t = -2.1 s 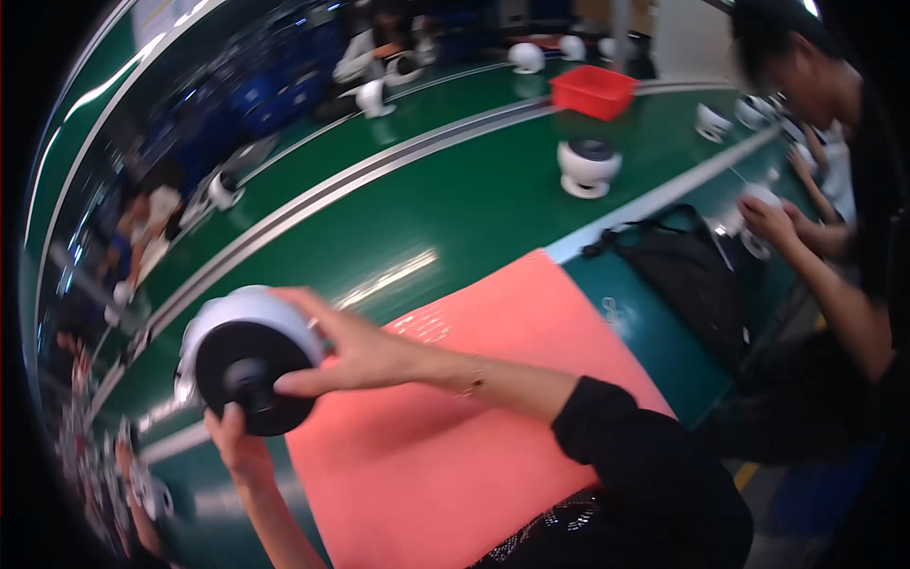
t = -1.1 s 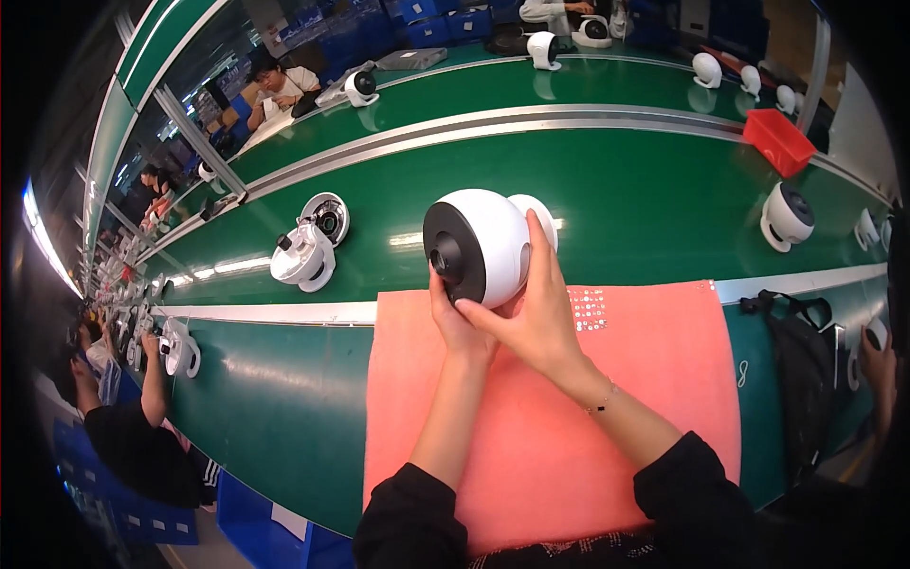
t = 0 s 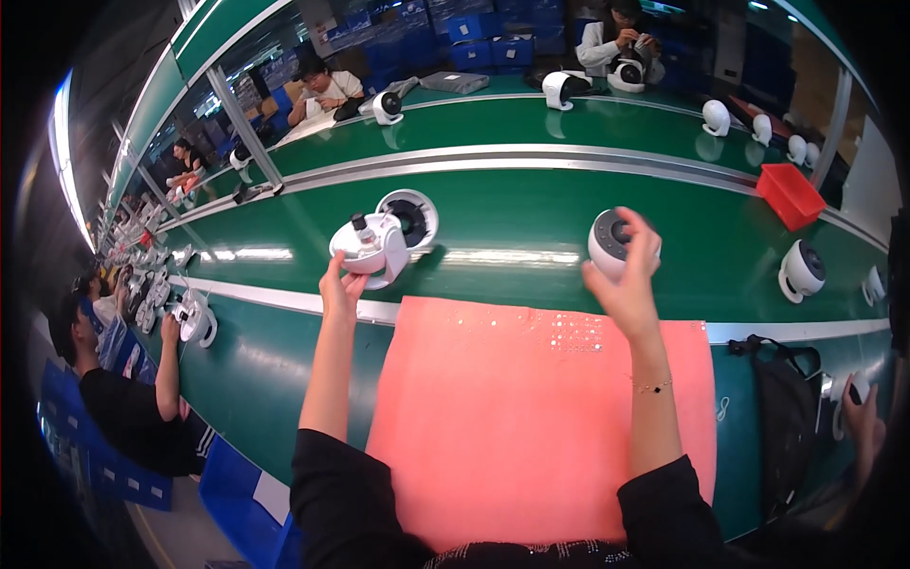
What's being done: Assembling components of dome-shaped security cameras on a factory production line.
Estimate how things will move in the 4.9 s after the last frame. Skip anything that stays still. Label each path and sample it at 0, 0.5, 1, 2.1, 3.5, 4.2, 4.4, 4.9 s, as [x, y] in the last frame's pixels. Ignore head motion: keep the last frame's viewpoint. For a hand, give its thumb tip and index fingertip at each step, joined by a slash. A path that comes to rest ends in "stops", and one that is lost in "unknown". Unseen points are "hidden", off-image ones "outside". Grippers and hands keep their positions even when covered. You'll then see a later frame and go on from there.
white dome camera with black face: [381, 239] [451, 324] [544, 444] [551, 464] [512, 463] [436, 373] [430, 268] [587, 209]
left hand: [338, 249]/[345, 253] [358, 269]/[386, 274] [550, 407]/[558, 412] [516, 517]/[480, 482] [486, 494]/[448, 493] [466, 425]/[434, 348] [390, 347]/[409, 292] [448, 234]/[473, 213]
right hand: [588, 268]/[621, 213] [579, 360]/[572, 357] [626, 416]/[604, 408] [570, 461]/[557, 419] [531, 497]/[494, 447] [461, 392]/[486, 334] [470, 336]/[480, 250] [514, 277]/[555, 214]

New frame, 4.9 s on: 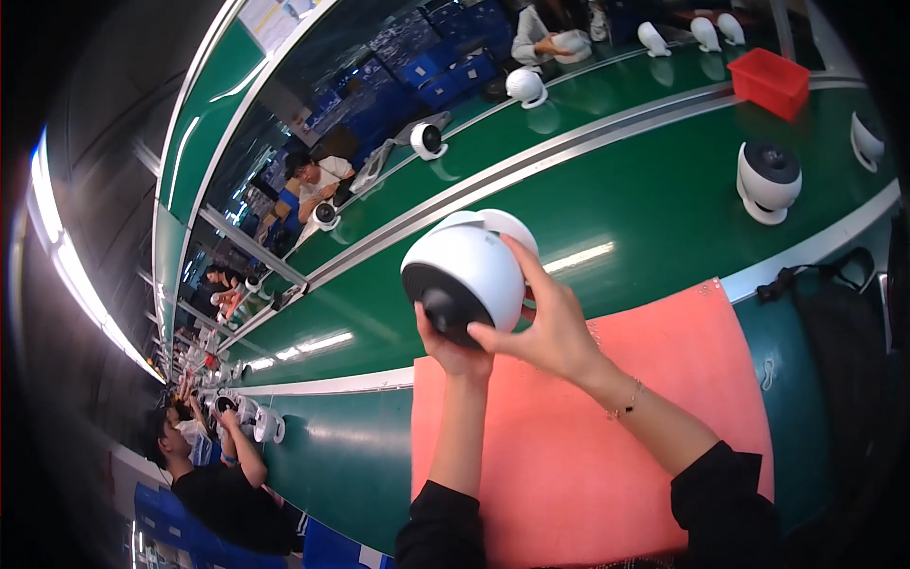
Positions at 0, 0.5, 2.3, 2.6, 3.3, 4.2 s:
white dome camera with black face: [466, 277] [590, 233] [650, 218] stops
left hand: [411, 308]/[440, 269] [589, 348]/[593, 344] [592, 358]/[587, 351] [591, 357]/[586, 350] [592, 355]/[586, 350] [427, 331]/[501, 277]
right hand: [479, 333]/[508, 242] [599, 225]/[616, 244] [546, 321]/[542, 327] [545, 321]/[541, 327] [546, 321]/[543, 327] [518, 336]/[495, 280]

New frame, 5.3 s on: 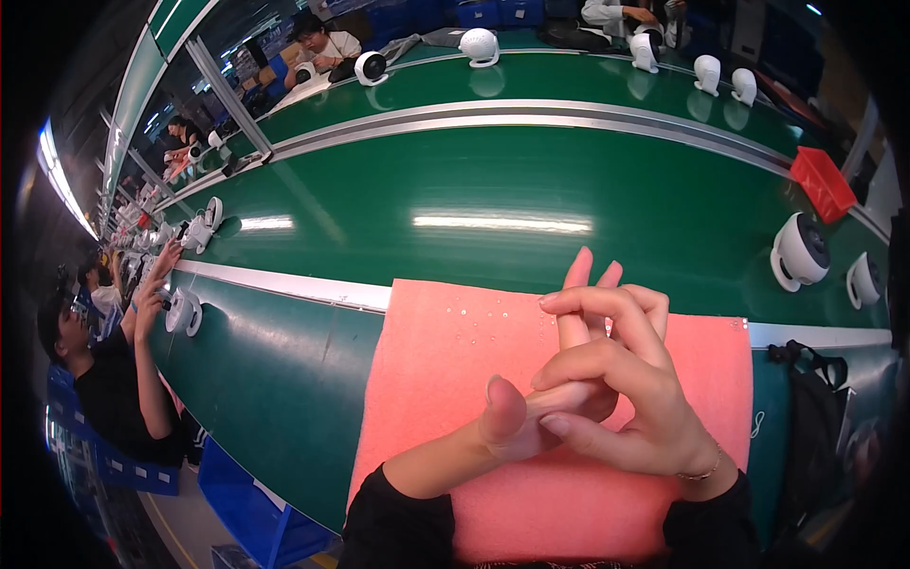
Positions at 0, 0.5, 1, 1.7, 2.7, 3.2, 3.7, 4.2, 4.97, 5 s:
left hand: [389, 374]/[586, 269] [494, 308]/[601, 269] [402, 354]/[602, 283] [490, 325]/[617, 305] [422, 402]/[598, 308] [486, 304]/[623, 293] unknown
right hand: [548, 423]/[551, 389] [574, 428]/[554, 390] [564, 451]/[545, 404] [558, 448]/[552, 412] [565, 457]/[553, 418] [550, 463]/[540, 421] [573, 435]/[543, 429] [572, 456]/[558, 446] [580, 442]/[542, 448] [581, 442]/[543, 448]

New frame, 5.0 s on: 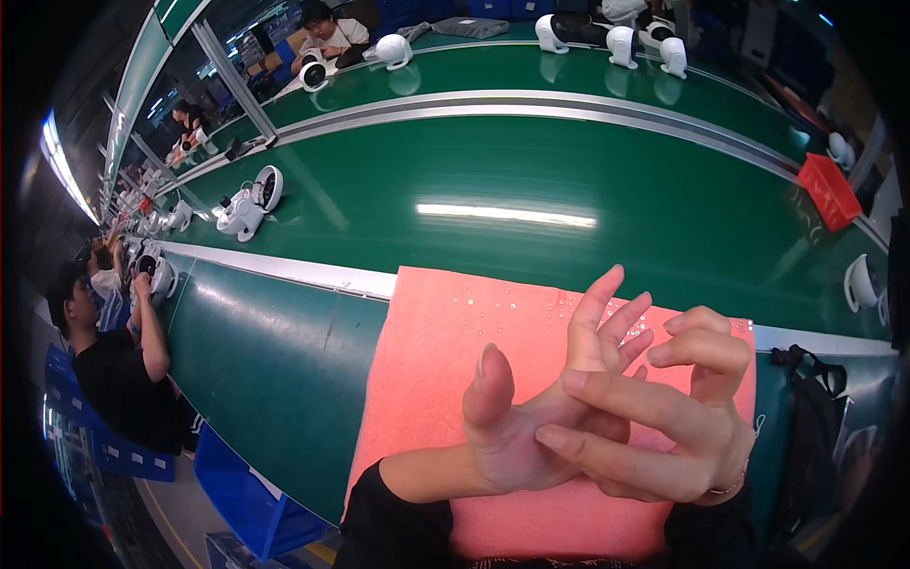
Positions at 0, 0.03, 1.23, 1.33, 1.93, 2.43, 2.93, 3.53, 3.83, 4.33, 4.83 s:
right hand: [586, 436]/[549, 440] [587, 436]/[550, 440] [590, 482]/[548, 487] [582, 483]/[541, 491] [606, 475]/[596, 466] [611, 469]/[605, 461] [588, 310]/[590, 306] [674, 236]/[599, 224] [689, 238]/[603, 218] [595, 268]/[573, 278] [548, 321]/[543, 319]

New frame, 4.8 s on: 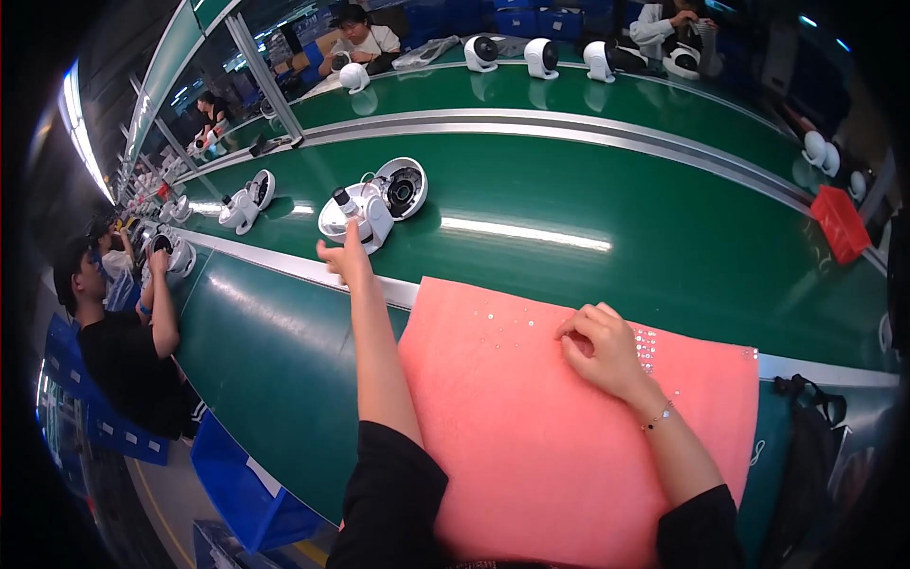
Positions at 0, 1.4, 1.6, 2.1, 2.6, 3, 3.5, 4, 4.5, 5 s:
white dome camera with black face: [370, 208] [591, 461] [574, 509] [558, 515] [551, 508] [553, 503] [546, 511] [548, 500] [550, 470] [529, 231]
left hand: [352, 222]/[321, 243] [592, 368]/[595, 380] [606, 455]/[603, 459] [521, 547]/[512, 483] [510, 527]/[460, 497] [510, 517]/[454, 493] [505, 519]/[454, 493] [504, 511]/[469, 485] [522, 529]/[527, 404] [408, 265]/[461, 211]
right hand: [572, 339]/[567, 336] [675, 537]/[707, 488] [634, 533]/[654, 480] [601, 517]/[620, 464] [596, 457]/[625, 464] [596, 448]/[628, 461] [556, 528]/[574, 476] [570, 471]/[577, 422] [529, 521]/[598, 413] [530, 337]/[615, 176]

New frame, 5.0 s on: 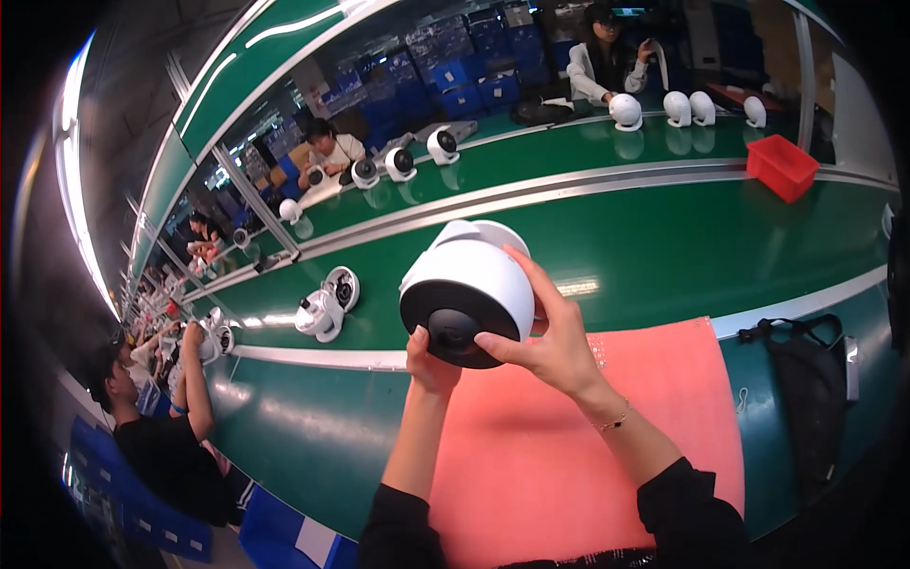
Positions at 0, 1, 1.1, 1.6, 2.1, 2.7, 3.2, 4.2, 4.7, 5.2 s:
white dome camera with black face: [466, 294] [659, 250] stops
white dome camera with black face: [327, 304] [327, 304] [327, 304] [327, 304] [327, 304] [327, 304] [397, 288] [459, 298] [514, 412] [503, 417]
left hand: [413, 331]/[437, 292] [520, 319]/[527, 310] [514, 319]/[524, 312] [518, 319]/[531, 314] [513, 319]/[530, 315] [513, 319]/[527, 314] [364, 303]/[360, 298] [401, 275]/[429, 281] [532, 395]/[541, 399] [484, 458]/[465, 441]
right hand: [480, 345]/[508, 250] [553, 274]/[580, 240] [504, 315]/[509, 284] unknown

